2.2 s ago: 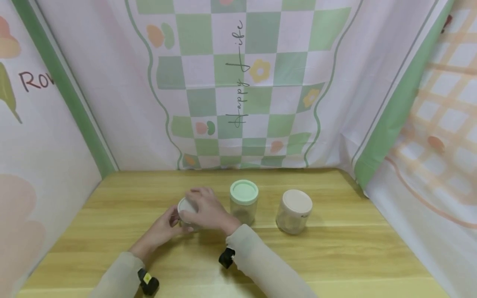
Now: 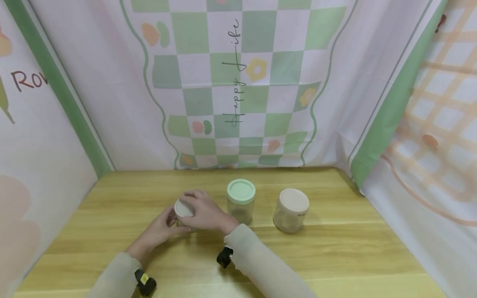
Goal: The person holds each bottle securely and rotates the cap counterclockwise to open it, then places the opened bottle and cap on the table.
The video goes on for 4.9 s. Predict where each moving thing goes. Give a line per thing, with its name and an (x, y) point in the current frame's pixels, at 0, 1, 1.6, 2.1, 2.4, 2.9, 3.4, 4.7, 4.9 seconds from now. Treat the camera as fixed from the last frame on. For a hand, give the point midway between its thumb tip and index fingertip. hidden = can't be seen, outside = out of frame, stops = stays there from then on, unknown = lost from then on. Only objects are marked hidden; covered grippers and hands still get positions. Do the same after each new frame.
grey round jar lid: (187, 208) (186, 206) (186, 207) (186, 203) (185, 204) (184, 210) (187, 214) (190, 253) (190, 253)
right hand: (190, 207) (189, 206) (190, 206) (189, 201) (188, 201) (189, 206) (191, 213) (200, 249) (200, 251)

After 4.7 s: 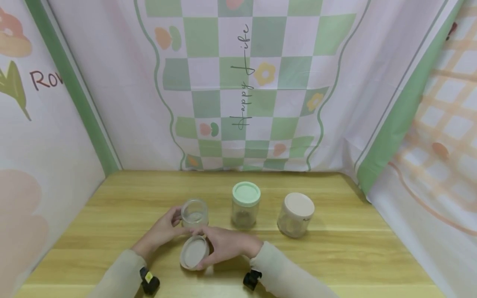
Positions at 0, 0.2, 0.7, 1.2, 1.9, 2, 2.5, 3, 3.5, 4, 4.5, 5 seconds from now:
left hand: (201, 218) (201, 218) (201, 218) (201, 217) (198, 208) (200, 205) (225, 198) (248, 199) (253, 201) stops
right hand: (205, 249) (204, 251) (203, 255) (205, 250) (216, 231) (219, 226) (243, 205) (256, 188) (255, 188) (251, 192) stops

